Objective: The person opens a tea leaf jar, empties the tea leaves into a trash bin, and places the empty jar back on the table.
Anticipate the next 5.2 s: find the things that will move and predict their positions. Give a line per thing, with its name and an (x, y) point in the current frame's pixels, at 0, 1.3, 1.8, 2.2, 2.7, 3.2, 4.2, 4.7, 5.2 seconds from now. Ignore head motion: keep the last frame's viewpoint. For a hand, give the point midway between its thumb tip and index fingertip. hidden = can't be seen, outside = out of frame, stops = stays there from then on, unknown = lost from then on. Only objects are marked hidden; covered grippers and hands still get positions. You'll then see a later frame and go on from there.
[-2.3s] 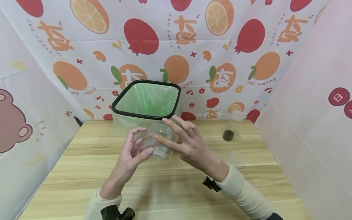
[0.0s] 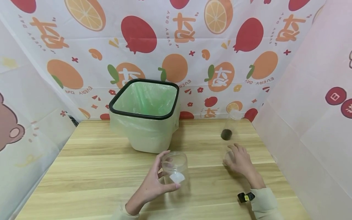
short clear plastic jar: (175, 168) (177, 172) (177, 175) (178, 176) (178, 176) (178, 177) (179, 177) (177, 190) (177, 192)
round translucent jar lid: (231, 157) (232, 156) (221, 155) (207, 164) (196, 171) (191, 176) (190, 176) (192, 194) (193, 198)
left hand: (166, 168) (167, 175) (167, 177) (168, 178) (172, 176) (175, 177) (176, 177) (175, 190) (175, 192)
right hand: (218, 153) (220, 152) (206, 151) (193, 157) (183, 165) (180, 173) (176, 170) (176, 190) (177, 193)

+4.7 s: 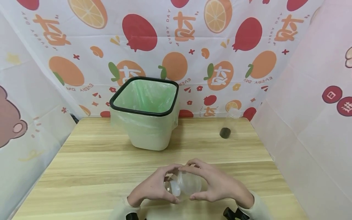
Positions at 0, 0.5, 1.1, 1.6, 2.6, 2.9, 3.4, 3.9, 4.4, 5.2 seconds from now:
short clear plastic jar: (176, 185) (176, 188) (178, 178) (176, 177) (177, 174) (178, 177) (180, 180) (175, 183) (178, 185) (187, 178)
round translucent jar lid: (190, 183) (190, 185) (191, 174) (189, 175) (191, 165) (191, 166) (191, 166) (189, 177) (188, 176) (196, 170)
left hand: (174, 185) (173, 187) (175, 179) (175, 180) (176, 176) (177, 176) (177, 178) (175, 184) (181, 184) (178, 179)
right hand: (175, 185) (175, 188) (176, 172) (175, 176) (176, 166) (176, 164) (177, 165) (173, 175) (175, 173) (180, 166)

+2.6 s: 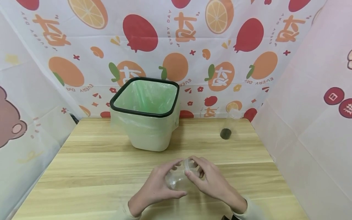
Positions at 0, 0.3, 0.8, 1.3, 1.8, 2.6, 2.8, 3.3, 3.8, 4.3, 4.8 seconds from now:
short clear plastic jar: (178, 176) (179, 179) (181, 182) (176, 185) (179, 187) (188, 179) (200, 173) (223, 167) (247, 165) (255, 166) (255, 168)
round translucent jar lid: (192, 167) (192, 167) (192, 168) (189, 179) (189, 178) (197, 172) (208, 166) (230, 161) (252, 160) (259, 160) (260, 161)
left hand: (177, 177) (177, 178) (177, 179) (175, 186) (182, 186) (178, 181) (174, 179) (165, 181) (161, 180) (158, 180) (157, 181)
right hand: (177, 167) (177, 166) (178, 166) (173, 177) (175, 175) (181, 168) (191, 163) (216, 158) (238, 159) (247, 159) (243, 145)

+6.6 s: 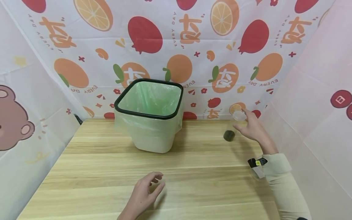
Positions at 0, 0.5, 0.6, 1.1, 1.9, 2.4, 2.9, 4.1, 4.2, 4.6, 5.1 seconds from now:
short clear plastic jar: (259, 170) (259, 170) (259, 170) (259, 170) (259, 170) (259, 170) (258, 165) (193, 179) (191, 180) (188, 182) (185, 187)
round translucent jar lid: hidden hidden hidden hidden hidden hidden (262, 159) (201, 173) (200, 174) (197, 178) (196, 183)
left hand: (154, 182) (154, 182) (155, 181) (155, 182) (158, 183) (156, 183) (159, 181) (188, 182) (187, 182) (183, 184) (182, 190)
right hand: (230, 117) (228, 115) (229, 116) (234, 119) (249, 148) (249, 145) (249, 153) (184, 170) (184, 171) (179, 176) (176, 182)

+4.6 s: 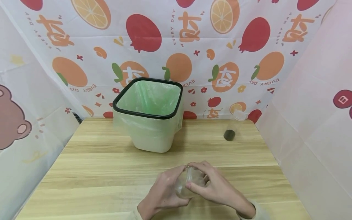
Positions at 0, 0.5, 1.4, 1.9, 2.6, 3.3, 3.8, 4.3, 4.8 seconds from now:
short clear plastic jar: (186, 183) (183, 188) (186, 185) (181, 189) (184, 189) (184, 181) (183, 176) (183, 171) (197, 161)
round translucent jar lid: (195, 179) (194, 185) (194, 179) (192, 186) (194, 185) (232, 164) (255, 172) (258, 174) (261, 178)
left hand: (182, 185) (180, 191) (182, 184) (183, 193) (182, 190) (178, 182) (177, 179) (178, 173) (190, 162)
right hand: (177, 176) (175, 183) (180, 174) (174, 188) (181, 184) (220, 161) (246, 171) (249, 173) (248, 166)

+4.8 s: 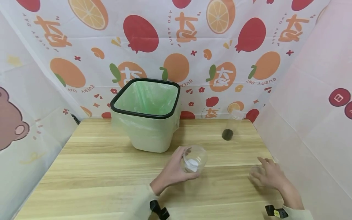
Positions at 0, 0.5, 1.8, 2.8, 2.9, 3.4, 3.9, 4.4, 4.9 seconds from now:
short clear plastic jar: (194, 160) (223, 152) (236, 160) stops
tall clear tube with dark tea leaves: (232, 125) (232, 125) (232, 125) (232, 125) (232, 125) (231, 125) (231, 126) (230, 125) (223, 124)
left hand: (188, 161) (215, 153) (211, 159) (167, 176) (163, 178) (147, 177) (145, 178) (146, 178) (152, 173)
right hand: (246, 164) (242, 154) (235, 144) (232, 113) (231, 112) (226, 112) (225, 113) (225, 113) (218, 111)

